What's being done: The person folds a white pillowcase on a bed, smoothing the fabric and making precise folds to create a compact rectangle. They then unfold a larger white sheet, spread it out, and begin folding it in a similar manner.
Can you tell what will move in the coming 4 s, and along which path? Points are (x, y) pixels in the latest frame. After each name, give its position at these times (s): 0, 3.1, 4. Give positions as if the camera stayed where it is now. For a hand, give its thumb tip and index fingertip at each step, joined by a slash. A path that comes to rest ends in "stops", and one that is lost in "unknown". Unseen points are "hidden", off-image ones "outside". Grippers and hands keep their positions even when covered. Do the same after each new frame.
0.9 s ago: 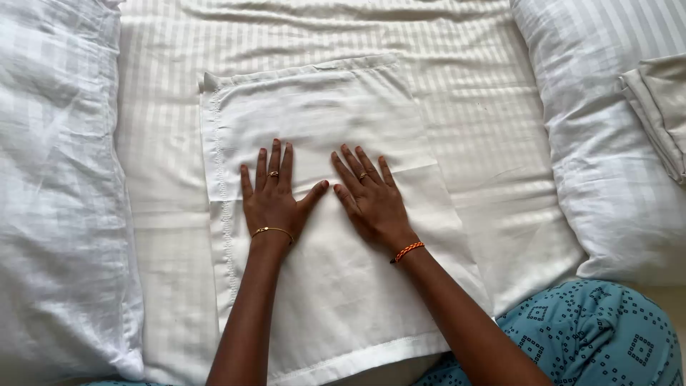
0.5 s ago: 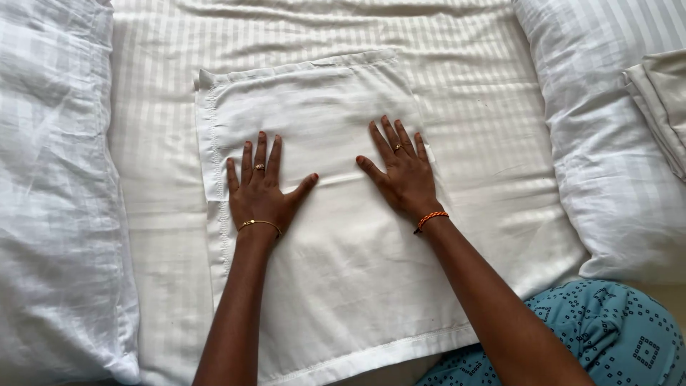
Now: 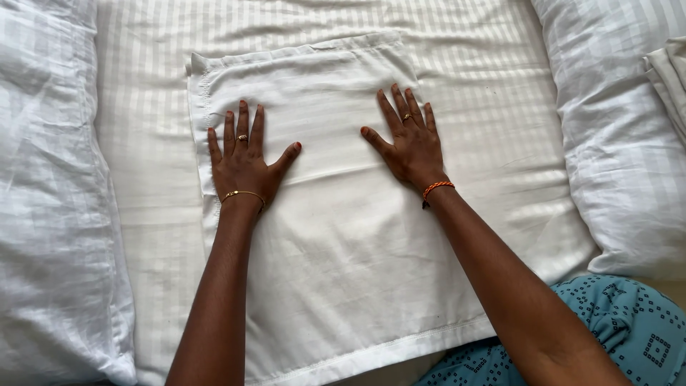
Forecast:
white pillowcase: (330, 204) (354, 236) (352, 241)
left hand: (300, 151)/(258, 107) (161, 137)/(10, 17) (197, 273)/(164, 289)
right hand: (362, 134)/(380, 92) (562, 86)/(554, 88) (556, 283)/(581, 264)

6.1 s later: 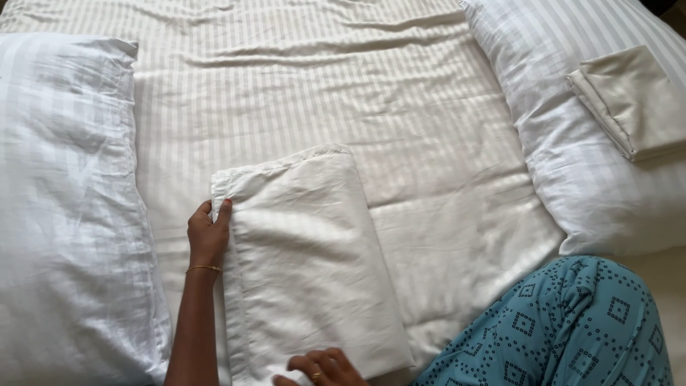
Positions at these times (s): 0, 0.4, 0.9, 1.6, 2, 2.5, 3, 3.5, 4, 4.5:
white pillowcase: (303, 268) (312, 270) (327, 277) (327, 257) (337, 257) stops
left hand: (230, 199)/(231, 204) (273, 309)/(242, 331) (270, 362)/(255, 362) (258, 174)/(247, 183) (353, 235)/(320, 198) (380, 326)/(334, 275) (382, 337)/(334, 268) (337, 212)/(313, 181) (319, 187)/(312, 158) (317, 192)/(310, 163)
right hand: (287, 385)/(280, 373) (394, 369)/(397, 326) (449, 364)/(429, 329) (374, 191)/(384, 179) (363, 197)/(366, 170) (364, 273)/(378, 232) (323, 220)/(326, 184) (315, 177)/(320, 142) (324, 182)/(350, 143) (337, 229)/(361, 192)

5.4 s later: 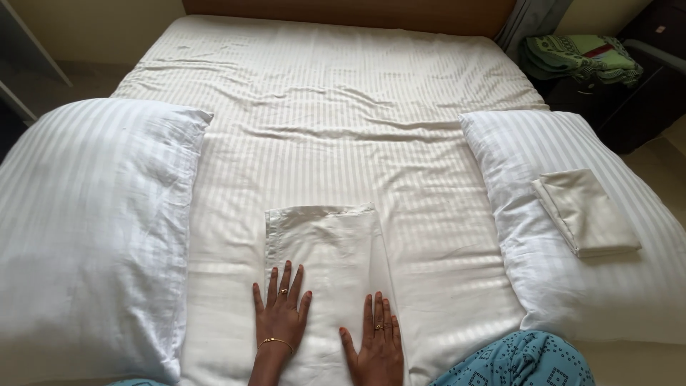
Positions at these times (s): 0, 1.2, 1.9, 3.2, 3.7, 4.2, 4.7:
left hand: (309, 296)/(300, 266) (339, 328)/(322, 287) (313, 231)/(292, 203) (337, 284)/(337, 253) (320, 284)/(318, 269) (281, 337)/(287, 284) (349, 343)/(352, 277)
right hand: (344, 326)/(371, 294) (349, 350)/(358, 310) (329, 230)/(351, 198) (338, 324)/(329, 302) (375, 285)/(372, 273) (402, 289)/(403, 277) (379, 345)/(380, 342)

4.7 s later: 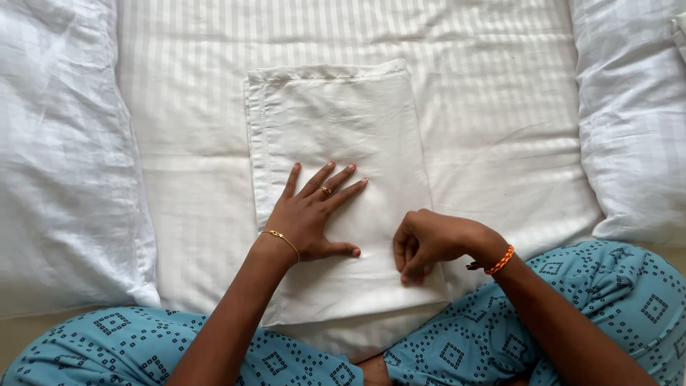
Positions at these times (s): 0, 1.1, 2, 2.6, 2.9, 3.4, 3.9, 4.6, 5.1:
white pillowcase: (343, 193) (337, 196) (378, 253) (366, 240) (358, 191) (366, 203) stops
left hand: (362, 265)/(366, 182) (233, 193)/(247, 130) (187, 213)/(177, 180) (257, 216)/(239, 213) (228, 144)/(237, 150) (264, 228)/(251, 203) (373, 229)/(362, 174) (362, 228)/(346, 167) (328, 207)/(302, 152)
right hand: (400, 268)/(402, 263) (332, 293)/(316, 276) (514, 211)/(507, 181) (459, 181)/(477, 179) (485, 144)/(493, 147) (467, 196)/(489, 205) (384, 197)/(393, 153) (390, 215)/(409, 166) (401, 275)/(433, 221)

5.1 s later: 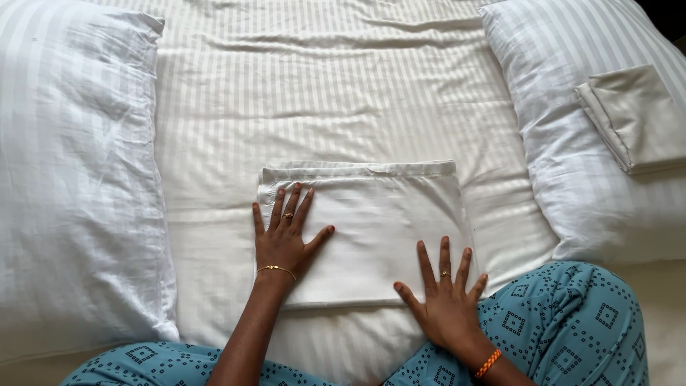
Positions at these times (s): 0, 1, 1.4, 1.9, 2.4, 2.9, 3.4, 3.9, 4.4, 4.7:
white pillowcase: (364, 234) (364, 234) (364, 234) (364, 234) (364, 234) (364, 234) (366, 228) (325, 224) (314, 223) (313, 224)
left hand: (333, 232)/(311, 189) (358, 255)/(346, 217) (361, 252)/(333, 206) (347, 226)/(325, 183) (352, 233)/(333, 188) (351, 231)/(330, 186) (346, 224)/(324, 185) (293, 180)/(293, 201) (272, 181)/(267, 188) (272, 179)/(265, 180)
right hand: (398, 287)/(420, 240) (358, 249)/(376, 214) (399, 230)/(428, 203) (373, 229)/(388, 194) (365, 204)/(377, 169) (411, 193)/(428, 163) (445, 251)/(464, 238) (304, 292)/(288, 270) (292, 289)/(283, 283) (297, 298)/(288, 286)

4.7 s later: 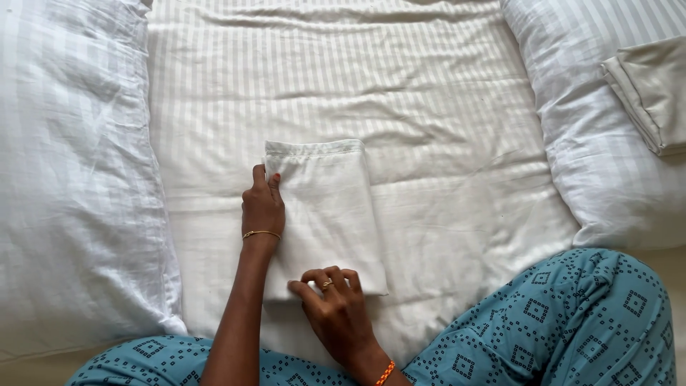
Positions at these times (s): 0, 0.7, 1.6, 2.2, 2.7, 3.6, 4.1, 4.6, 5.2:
white pillowcase: (320, 220) (323, 220) (356, 266) stops
left hand: (277, 173)/(269, 174) (277, 175)/(264, 174) (320, 293)/(293, 286) (367, 287)/(344, 233) (402, 332)/(341, 242) (335, 337)/(314, 221) (309, 327)/(292, 219) (301, 246)/(297, 211) (307, 258)/(294, 209)
right hand: (307, 299)/(297, 286) (384, 293)/(395, 278) (431, 315)/(442, 317) (345, 248)/(356, 208) (342, 200)/(351, 162) (347, 300)/(346, 256) (305, 247)/(304, 203) (314, 293)/(305, 250) (319, 372)/(302, 324)

